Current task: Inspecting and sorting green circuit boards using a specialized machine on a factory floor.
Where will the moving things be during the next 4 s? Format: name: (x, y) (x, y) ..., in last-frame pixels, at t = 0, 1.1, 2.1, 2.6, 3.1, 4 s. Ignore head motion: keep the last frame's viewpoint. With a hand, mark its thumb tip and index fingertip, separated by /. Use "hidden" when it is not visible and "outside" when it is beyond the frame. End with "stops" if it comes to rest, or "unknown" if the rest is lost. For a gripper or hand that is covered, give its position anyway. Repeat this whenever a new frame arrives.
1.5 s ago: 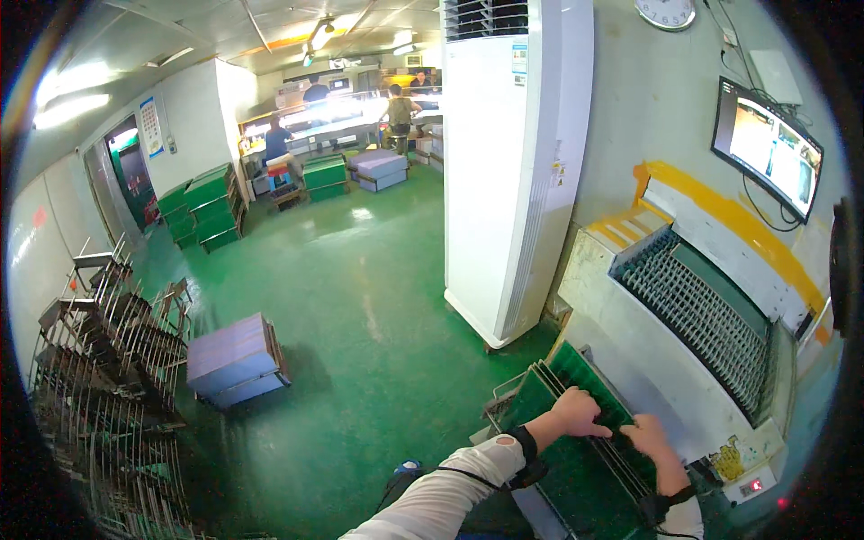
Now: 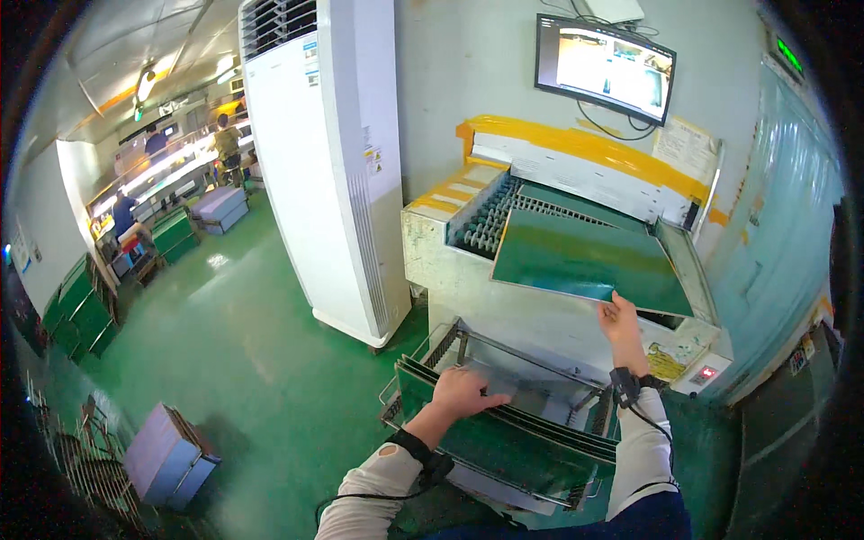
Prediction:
green circuit board: (589, 262) (564, 235) stops
right hand: (615, 292)/(612, 295) (583, 273)/(570, 282) (556, 298)/(558, 293) (514, 400)/(515, 401) (514, 399)/(515, 402) (517, 393)/(522, 399)

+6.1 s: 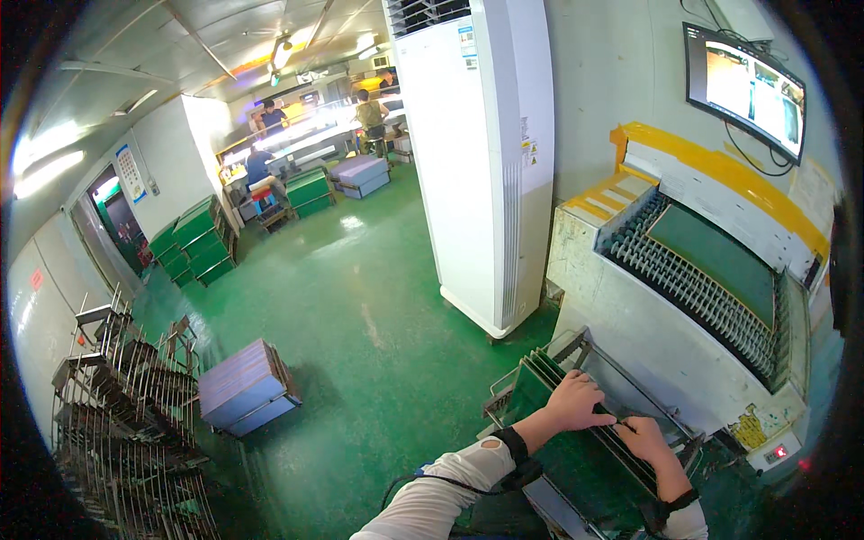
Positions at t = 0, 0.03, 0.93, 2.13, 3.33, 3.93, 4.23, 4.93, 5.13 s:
green circuit board: (607, 418) (607, 418) (606, 418) (606, 419) (606, 419) (608, 409) (610, 408) (621, 396) (648, 356)
left hand: (612, 422)/(594, 406) (612, 422)/(594, 406) (612, 423)/(595, 405) (611, 422)/(594, 405) (611, 423)/(594, 405) (611, 421)/(610, 381) (610, 421)/(599, 393) (609, 423)/(580, 411) (612, 425)/(583, 413)
right hand: (615, 429)/(621, 431) (616, 429)/(621, 431) (616, 429)/(621, 432) (615, 429)/(620, 431) (615, 430)/(620, 431) (624, 422)/(629, 425) (626, 423)/(629, 423) (655, 412)/(665, 404) (725, 378)/(731, 369)

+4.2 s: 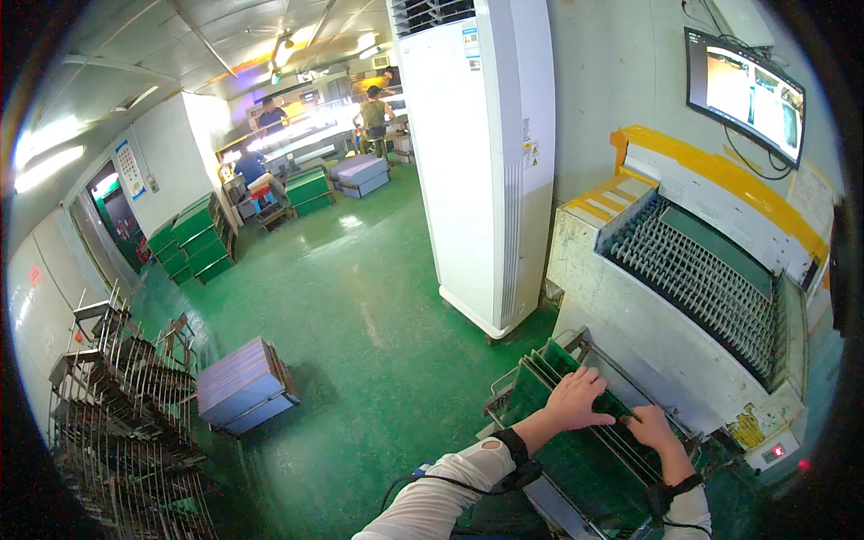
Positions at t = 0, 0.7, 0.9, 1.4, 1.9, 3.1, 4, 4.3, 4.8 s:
green circuit board: (612, 406) (619, 399) (647, 357) (726, 254) (722, 303) (716, 284) (716, 273) (720, 263) (720, 263)
left hand: (611, 419)/(600, 391) (610, 421)/(581, 409) (613, 423)/(584, 412) (613, 420)/(584, 410) (617, 421)/(593, 408) (610, 423)/(585, 411) (610, 425)/(585, 409) (613, 424)/(591, 405) (609, 423)/(592, 404)
right hand: (626, 422)/(630, 422) (656, 410)/(665, 403) (725, 377)/(730, 368) (766, 324)/(763, 317) (728, 343)/(728, 340) (702, 311)/(700, 314) (689, 313)/(699, 300) (657, 356)/(662, 342) (609, 432)/(610, 435)

